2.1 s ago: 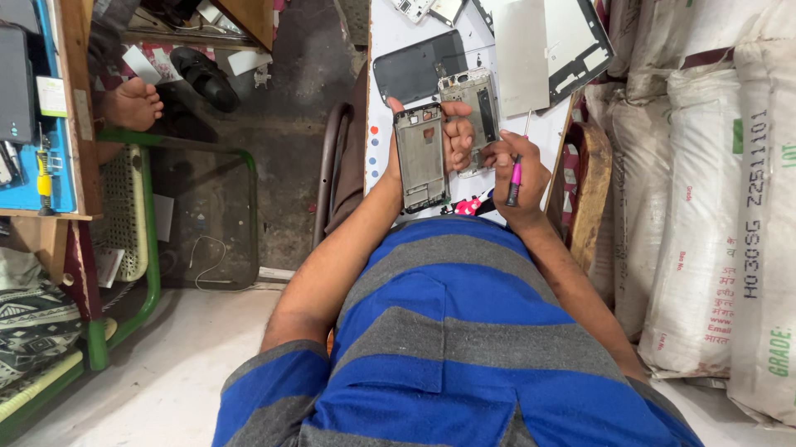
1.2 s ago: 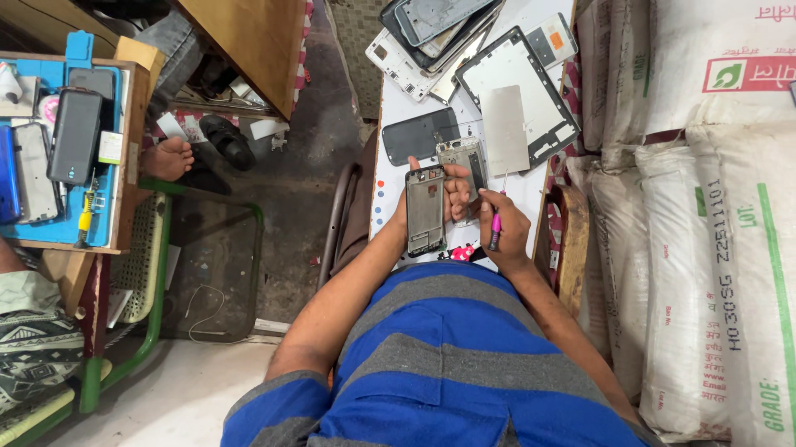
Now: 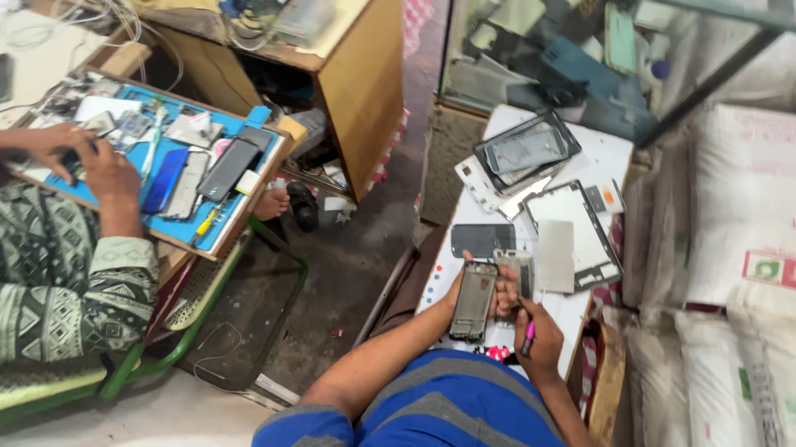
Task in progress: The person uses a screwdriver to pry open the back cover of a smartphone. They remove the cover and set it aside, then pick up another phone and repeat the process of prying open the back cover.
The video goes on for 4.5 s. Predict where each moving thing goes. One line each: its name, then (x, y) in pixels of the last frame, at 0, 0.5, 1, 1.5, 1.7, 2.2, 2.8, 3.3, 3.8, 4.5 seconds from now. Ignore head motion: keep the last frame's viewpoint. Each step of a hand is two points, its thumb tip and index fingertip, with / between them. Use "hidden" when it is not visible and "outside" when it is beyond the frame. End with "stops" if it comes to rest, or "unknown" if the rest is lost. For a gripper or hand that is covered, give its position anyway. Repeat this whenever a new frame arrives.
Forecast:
gray metal phone display frame: (474, 302) (475, 304) (480, 311) (499, 303) (501, 311) (503, 318) (521, 303) (518, 284) (460, 258) (458, 267)
left hand: (462, 250)/(516, 278) (461, 251)/(517, 280) (472, 257)/(491, 297) (478, 251)/(513, 284) (476, 257)/(517, 287) (483, 273)/(520, 298) (511, 304)/(529, 292) (510, 294)/(509, 274) (458, 271)/(446, 250) (448, 254)/(440, 255)
right hand: (522, 312)/(523, 302) (519, 316)/(522, 307) (510, 321)/(521, 309) (511, 324)/(520, 309) (513, 323)/(519, 310) (519, 318)/(515, 308) (534, 312)/(529, 312) (527, 313)/(529, 308) (523, 309)/(522, 308) (493, 321)/(512, 303)

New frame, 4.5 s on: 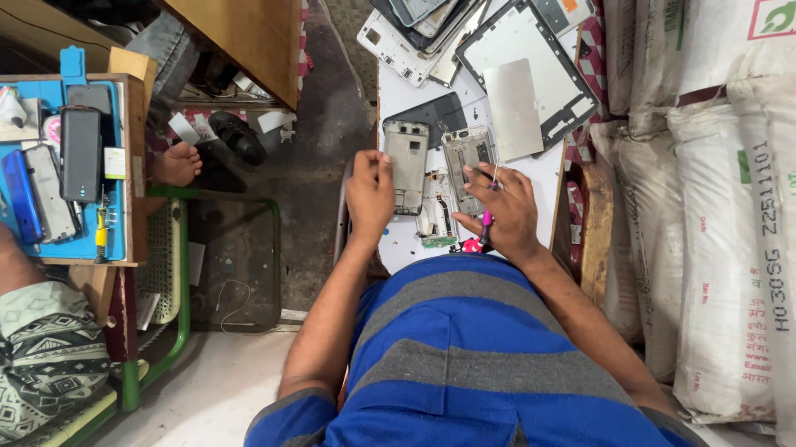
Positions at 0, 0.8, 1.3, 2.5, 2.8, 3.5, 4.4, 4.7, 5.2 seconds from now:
gray metal phone display frame: (404, 166) (397, 174) (364, 161) (384, 161) (375, 154) (371, 148) (368, 141) (361, 132) (363, 127)
pink screwdriver: (488, 216) (496, 213) (503, 210) stops
left hand: (387, 157)/(380, 159) (371, 167)/(378, 168) (349, 151)/(365, 154) (355, 152)/(369, 160) (348, 151)/(362, 158) (348, 150)/(356, 159) (346, 147)/(354, 153) (345, 145)/(348, 144) (346, 144)/(331, 127)
right hand: (455, 215)/(469, 189) (475, 194)/(476, 183) (484, 192)/(480, 181) (480, 190)/(478, 179) (479, 188)/(478, 179) (481, 184)/(478, 177) stops

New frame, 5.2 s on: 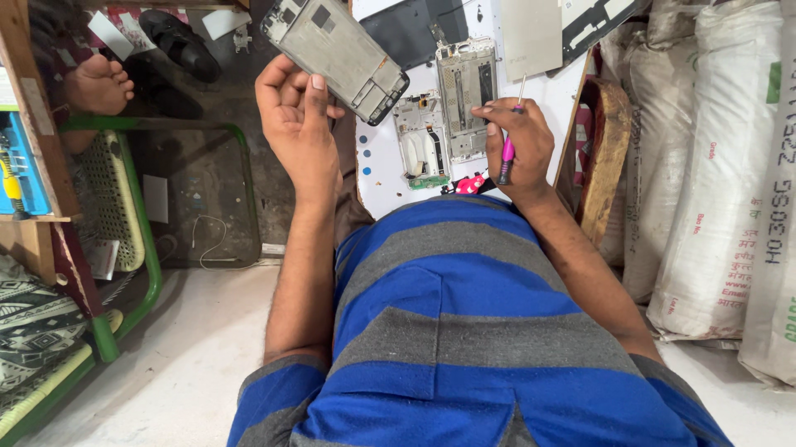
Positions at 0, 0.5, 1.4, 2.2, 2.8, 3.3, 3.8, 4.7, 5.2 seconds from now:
gray metal phone display frame: (336, 55) (342, 55) (369, 69) (443, 83) (462, 96) (493, 83) (495, 83) (554, 81) (529, 75)
pink screwdriver: (509, 149) (511, 149) (511, 149) (499, 153) (503, 152) (517, 142) (520, 139) (572, 145) (555, 143)
left hand: (316, 79)/(294, 57) (319, 77)/(298, 56) (344, 83)/(330, 63) (419, 101)/(415, 94) (440, 110)/(438, 103) (370, 82)/(368, 83) (378, 83)/(372, 85) (387, 94)/(380, 99) (388, 92)/(380, 97)
right hand: (490, 121)/(484, 112) (492, 121)/(486, 113) (488, 121)/(484, 113) (469, 133)/(472, 116) (472, 130)/(472, 114) (501, 128)/(499, 103) (519, 124)/(506, 100) (551, 127)/(565, 97) (532, 128)/(538, 100)

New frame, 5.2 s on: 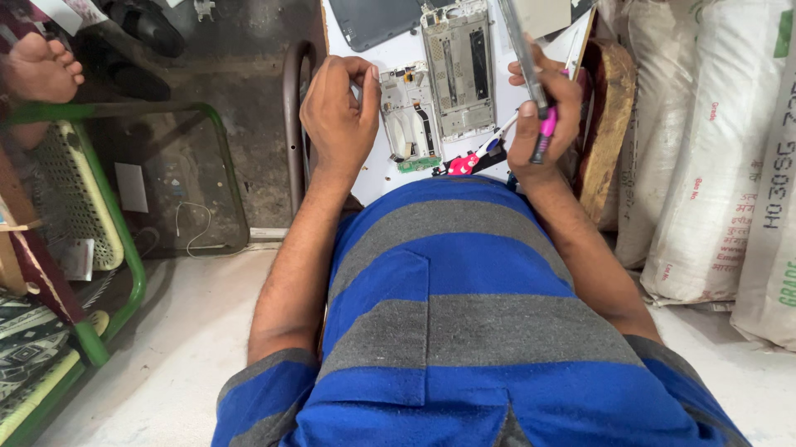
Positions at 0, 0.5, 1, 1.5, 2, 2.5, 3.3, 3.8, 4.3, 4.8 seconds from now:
gray metal phone display frame: (522, 47) (490, 55) (479, 60) (447, 82) (453, 80) (459, 84) stops
pink screwdriver: (550, 120) (531, 121) (527, 121) (494, 135) (492, 128) (505, 129) (507, 131) stops
left hand: (372, 69)/(364, 75) (372, 71)/(364, 77) (373, 71)/(365, 77) (367, 90)/(359, 93) (376, 97)/(368, 98) stops
right hand: (526, 104)/(532, 74) (517, 117)/(513, 80) (511, 114)/(508, 86) (477, 121)/(475, 69) (492, 129)/(476, 90) (474, 135)/(477, 99) (456, 150)/(480, 96) (467, 129)/(478, 98) (492, 110)/(488, 93) (494, 110)/(488, 94)

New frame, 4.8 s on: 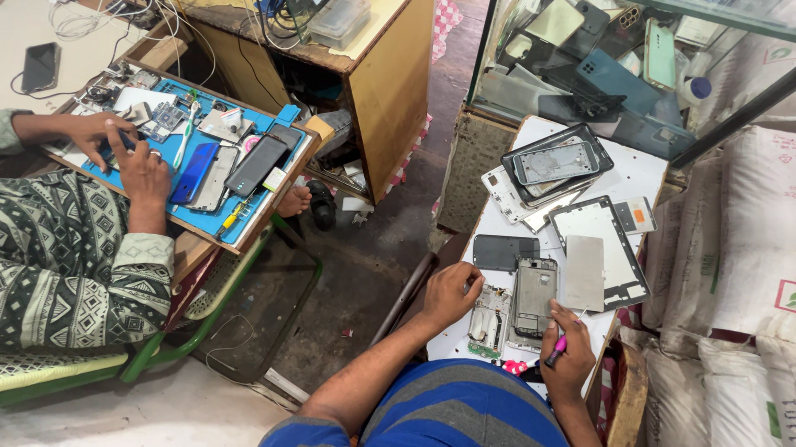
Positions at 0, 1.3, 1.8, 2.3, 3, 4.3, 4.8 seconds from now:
black phone back cover: (505, 253) (505, 253) (505, 253) (505, 253) (503, 253) (495, 251) (491, 245)
left hand: (483, 279)/(476, 279) (483, 279)/(477, 280) (481, 278)/(475, 279) (482, 279)/(476, 279) (481, 257)/(471, 237) (490, 250)/(471, 222) (485, 247)/(474, 229)
right hand: (553, 323)/(552, 312) (539, 326)/(536, 313) stops

